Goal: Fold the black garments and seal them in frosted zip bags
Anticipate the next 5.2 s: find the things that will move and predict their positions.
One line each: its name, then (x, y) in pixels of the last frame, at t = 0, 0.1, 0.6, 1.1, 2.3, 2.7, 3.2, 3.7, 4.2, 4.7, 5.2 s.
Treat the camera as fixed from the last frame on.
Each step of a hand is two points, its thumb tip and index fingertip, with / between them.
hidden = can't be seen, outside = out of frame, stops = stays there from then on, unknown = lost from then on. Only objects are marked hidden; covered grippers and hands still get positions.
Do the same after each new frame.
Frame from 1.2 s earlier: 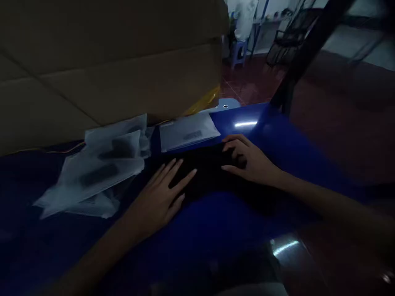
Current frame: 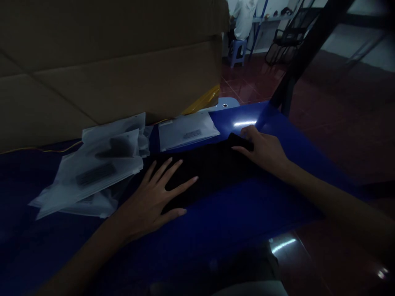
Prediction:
black garment: (197, 170) (198, 170) (197, 168) (199, 169) (200, 178) (200, 180) (210, 175) (208, 175) (197, 178) (197, 171) (203, 174)
left hand: (186, 210)/(196, 179) (184, 203)/(195, 178) (181, 195)/(191, 171) (183, 200)/(193, 174) (196, 206)/(202, 173) (195, 206)/(199, 172) (196, 225)/(210, 189) (193, 204)/(206, 188) (196, 199)/(201, 171) (183, 183)/(185, 156) (180, 173)/(178, 152)
right hand: (232, 146)/(240, 135) (232, 144)/(242, 141) (234, 151)/(232, 134) (235, 153)/(234, 145) (220, 204)/(202, 197) (221, 185)/(201, 173) (221, 158)/(227, 134) (221, 180)/(214, 159) (215, 214)/(195, 208) (212, 189)/(205, 165) (219, 184)/(207, 180)

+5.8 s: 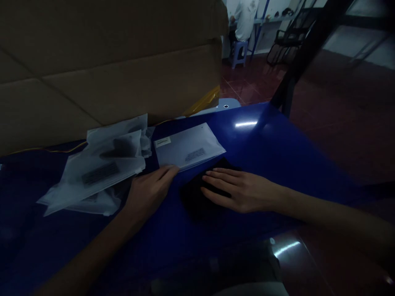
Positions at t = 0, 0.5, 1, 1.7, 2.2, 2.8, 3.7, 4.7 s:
black garment: (206, 189) (215, 189) (206, 202) (209, 182) (205, 176) (199, 167) (204, 160) (207, 162)
frosted zip bag: (188, 147) (202, 153) (201, 153) (201, 158) (198, 161) (193, 164) (204, 157) (208, 160)
left hand: (171, 174)/(179, 170) (180, 185)/(189, 177) (184, 186)/(190, 179) (188, 192)/(192, 189) (188, 194)/(193, 195) (185, 196)/(198, 196) (178, 184)/(188, 182) (189, 195)/(197, 194)
right hand: (218, 194)/(203, 191) (215, 224)/(203, 221) (212, 204)/(195, 203) (227, 168)/(210, 161) (218, 174)/(206, 170) (215, 183)/(198, 176) (213, 184)/(208, 172) (215, 187)/(217, 189)

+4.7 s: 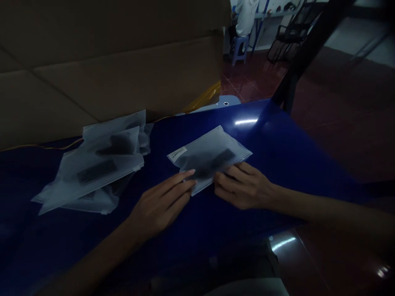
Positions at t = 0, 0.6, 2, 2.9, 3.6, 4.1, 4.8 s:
black garment: (207, 160) (200, 156) (196, 171) (196, 169) hidden hidden hidden
frosted zip bag: (208, 157) (199, 153) (196, 172) (196, 170) (151, 156) (94, 137) (94, 137)
left hand: (189, 193)/(197, 192) (174, 184)/(181, 187) (202, 222)/(199, 170) (178, 184)/(198, 167) unknown
right hand: (216, 185)/(217, 187) (242, 150)/(240, 157) (211, 201)/(198, 166) (214, 191)/(199, 170) (217, 191)/(200, 183) (211, 189)/(199, 172) (211, 189)/(200, 163)

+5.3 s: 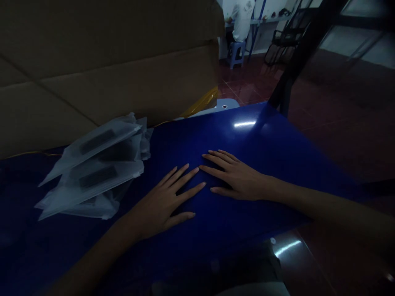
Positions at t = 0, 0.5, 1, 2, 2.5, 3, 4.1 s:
frosted zip bag: (96, 178) (96, 178) (96, 178) (96, 178) (125, 172) (158, 177) (175, 175)
black garment: hidden hidden hidden hidden hidden (159, 177) (175, 177)

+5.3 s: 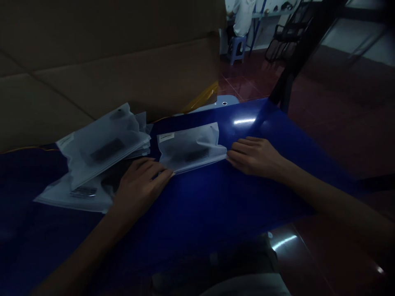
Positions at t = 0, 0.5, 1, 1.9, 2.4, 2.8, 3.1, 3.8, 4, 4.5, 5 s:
frosted zip bag: (189, 149) (195, 158) (196, 160) (199, 158) (196, 153) (192, 129) stops
black garment: (188, 151) (196, 161) (198, 166) (203, 177) (205, 196) (198, 164) (198, 166) (205, 175) (206, 178) (205, 171) (208, 167)
left hand: (169, 173)/(173, 172) (177, 180)/(180, 184) unknown
right hand: (228, 155)/(231, 157) (217, 182)/(202, 176) (214, 186)/(203, 178) (217, 191)/(214, 192) (217, 220)/(217, 221) (212, 180)/(200, 160) (216, 176)/(206, 165) (220, 160)/(214, 142) (215, 220)/(197, 185) (211, 190)/(206, 184) (229, 153)/(227, 125)

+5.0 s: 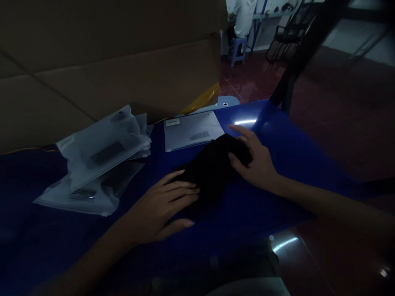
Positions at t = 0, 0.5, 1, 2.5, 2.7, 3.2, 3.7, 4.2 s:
black garment: (209, 169) (200, 165) (196, 166) (199, 188) (202, 193) (201, 188) (204, 185) (202, 188)
left hand: (196, 221)/(204, 201) (168, 179)/(168, 158) (160, 171)/(164, 163) (173, 205)/(183, 206) (178, 199)/(192, 187) (180, 234)/(207, 212) (180, 204)/(202, 185) (185, 221)/(192, 174)
right hand: (230, 154)/(228, 127) (248, 146)/(236, 126) (235, 145)/(230, 144) (263, 216)/(259, 210) (249, 207)/(235, 202) (244, 200)/(216, 171) (227, 172)/(213, 158) (229, 180)/(214, 153)

